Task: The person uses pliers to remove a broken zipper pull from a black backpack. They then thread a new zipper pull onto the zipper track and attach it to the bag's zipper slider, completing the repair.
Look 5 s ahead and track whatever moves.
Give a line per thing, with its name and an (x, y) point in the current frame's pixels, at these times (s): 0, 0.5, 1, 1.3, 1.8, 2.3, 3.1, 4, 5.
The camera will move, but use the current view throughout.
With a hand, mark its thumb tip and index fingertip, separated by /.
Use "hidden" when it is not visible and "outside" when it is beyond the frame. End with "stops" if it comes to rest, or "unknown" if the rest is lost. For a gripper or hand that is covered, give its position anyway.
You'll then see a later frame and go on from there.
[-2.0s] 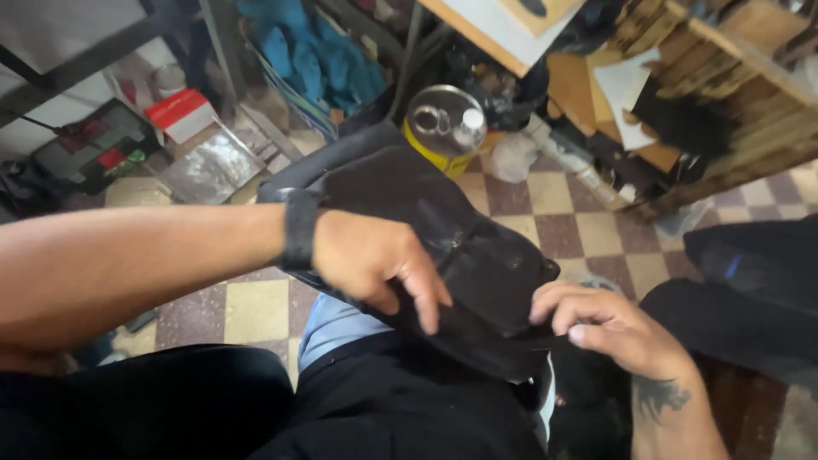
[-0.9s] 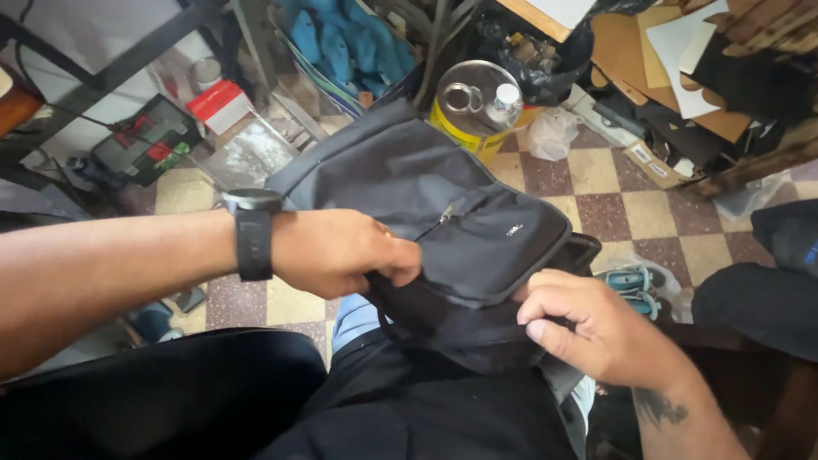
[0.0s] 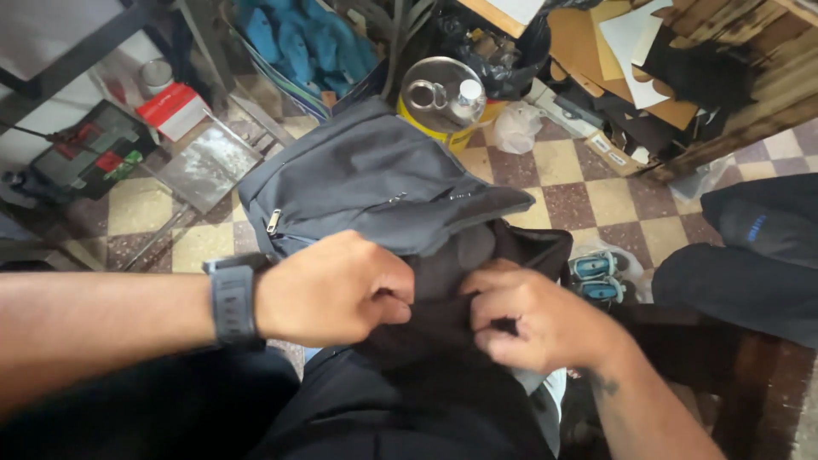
black backpack: (403, 230) (439, 230) (402, 219) (380, 248) (427, 264) (425, 266) (428, 260) (406, 247) (403, 250)
left hand: (404, 309)/(387, 315) (361, 198)/(357, 201) (371, 153)/(378, 168) (427, 167)/(409, 178) (422, 182)/(415, 191) (385, 225)/(356, 233) (326, 292)/(304, 287) (430, 293)/(440, 284) (364, 271)/(411, 260)
right hand: (478, 341)/(484, 339) (543, 203)/(521, 194) (415, 167)/(409, 170) (436, 240)/(431, 221) (473, 294)/(455, 290) (545, 319)/(537, 330) (492, 284)/(487, 288) (498, 279)/(472, 249) (476, 342)/(506, 307)

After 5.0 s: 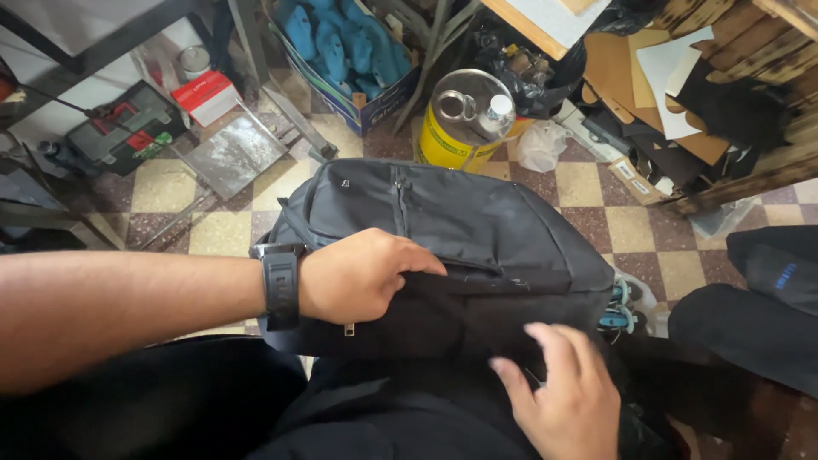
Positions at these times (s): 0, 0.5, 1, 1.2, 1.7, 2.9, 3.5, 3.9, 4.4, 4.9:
black backpack: (435, 262) (448, 267) (442, 267) (444, 268) (440, 261) (439, 260) (438, 259) (427, 258) (378, 257) (338, 302)
left hand: (394, 279)/(442, 273) (389, 279)/(448, 283) (386, 277)/(444, 285) (401, 291)/(453, 291) (465, 292)/(471, 291) (485, 293)/(478, 290) (484, 294)/(486, 291) (473, 294)/(469, 284) (408, 286)/(402, 278) (343, 315)/(336, 305)
right hand: (498, 361)/(531, 329) (546, 373)/(523, 351) (555, 379)/(553, 345) (548, 334)/(548, 310) (503, 294)/(511, 263) (500, 303)/(547, 253) (503, 304)/(500, 271) (490, 288)/(484, 284) (444, 274)/(437, 272) (397, 268)/(389, 268)

